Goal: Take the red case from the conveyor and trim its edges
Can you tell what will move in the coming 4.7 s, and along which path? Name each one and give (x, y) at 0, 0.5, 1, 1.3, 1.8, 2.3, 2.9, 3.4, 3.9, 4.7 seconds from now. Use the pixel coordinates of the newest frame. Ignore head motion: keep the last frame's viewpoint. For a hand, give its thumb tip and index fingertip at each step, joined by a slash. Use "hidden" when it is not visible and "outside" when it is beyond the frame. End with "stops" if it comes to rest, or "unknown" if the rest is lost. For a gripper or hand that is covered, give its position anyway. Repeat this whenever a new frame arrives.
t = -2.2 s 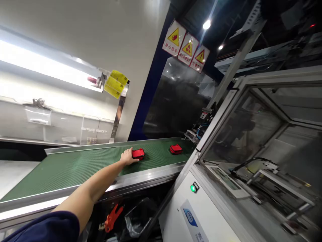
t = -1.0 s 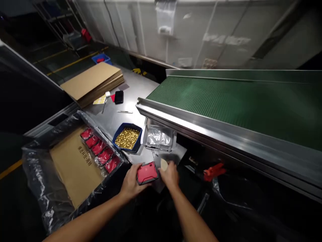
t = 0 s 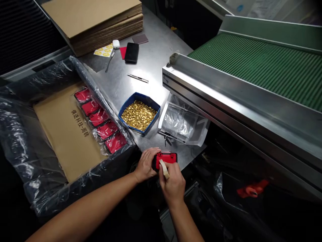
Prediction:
red and black plastic case: (166, 161) (164, 161) (130, 213) (106, 241) outside hidden hidden hidden hidden hidden
beige half-round scraper: (165, 169) (200, 174) (190, 173) (184, 172) (172, 171) stops
small metal clippers: (168, 141) (168, 141) (168, 143) (166, 145) (155, 203) hidden hidden hidden hidden hidden
left hand: (163, 168)/(161, 151) (165, 174)/(158, 150) outside/(122, 173) outside/(96, 182) outside unknown
right hand: (165, 166)/(165, 162) (189, 166)/(194, 167) (167, 145)/(176, 142) (163, 147)/(167, 146) (151, 219)/(137, 212) unknown

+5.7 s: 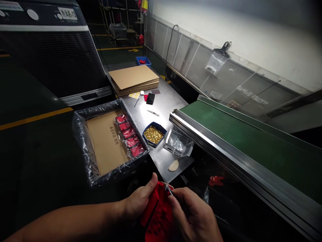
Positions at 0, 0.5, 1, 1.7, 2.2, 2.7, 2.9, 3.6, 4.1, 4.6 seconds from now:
red and black plastic case: (158, 214) (156, 217) (155, 220) (158, 199) (158, 197) (175, 194) (174, 198) (174, 208) (179, 215) (181, 210)
small metal clippers: (169, 191) (163, 193) (163, 195) (175, 189) (171, 206) (194, 174) (186, 177) (191, 182) (204, 182) (206, 185)
left hand: (157, 172)/(174, 199) (154, 173)/(172, 210) (155, 175)/(174, 212) (146, 165)/(168, 179) (146, 163)/(173, 180) (164, 213)/(165, 172) (169, 223)/(161, 167) (174, 226)/(173, 182) (174, 224)/(176, 195) (167, 197)/(174, 187)
right hand: (171, 200)/(168, 200) (172, 201)/(168, 191) (176, 205)/(167, 193) (173, 201)/(174, 195) (169, 215)/(173, 203) (199, 181)/(185, 182) (192, 182)/(182, 185) (198, 186)/(187, 190) (209, 187)/(195, 189) (208, 191)/(195, 193)

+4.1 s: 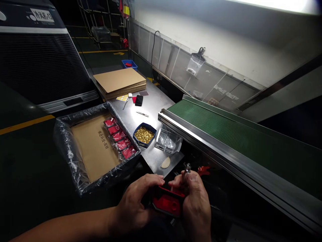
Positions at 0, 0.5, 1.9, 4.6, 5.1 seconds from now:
red and black plastic case: (167, 202) (169, 198) (142, 214) (108, 188) (116, 177)
small metal clippers: (188, 169) (190, 173) (178, 173) (161, 167) (161, 167)
left hand: (163, 211)/(163, 185) (155, 187)/(164, 180) (147, 202)/(156, 192) (92, 199)/(111, 157) (96, 158)/(117, 150)
right hand: (191, 173)/(181, 178) (191, 177)/(181, 181) (180, 175)/(176, 176) unknown

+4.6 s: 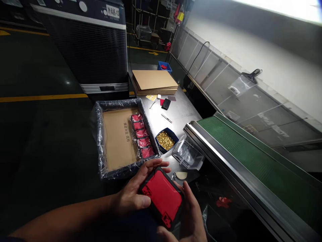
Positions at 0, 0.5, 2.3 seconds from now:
red and black plastic case: (162, 196) (158, 183) (186, 194)
left hand: (149, 203)/(160, 162) (147, 158)/(161, 154) (165, 167)/(183, 174)

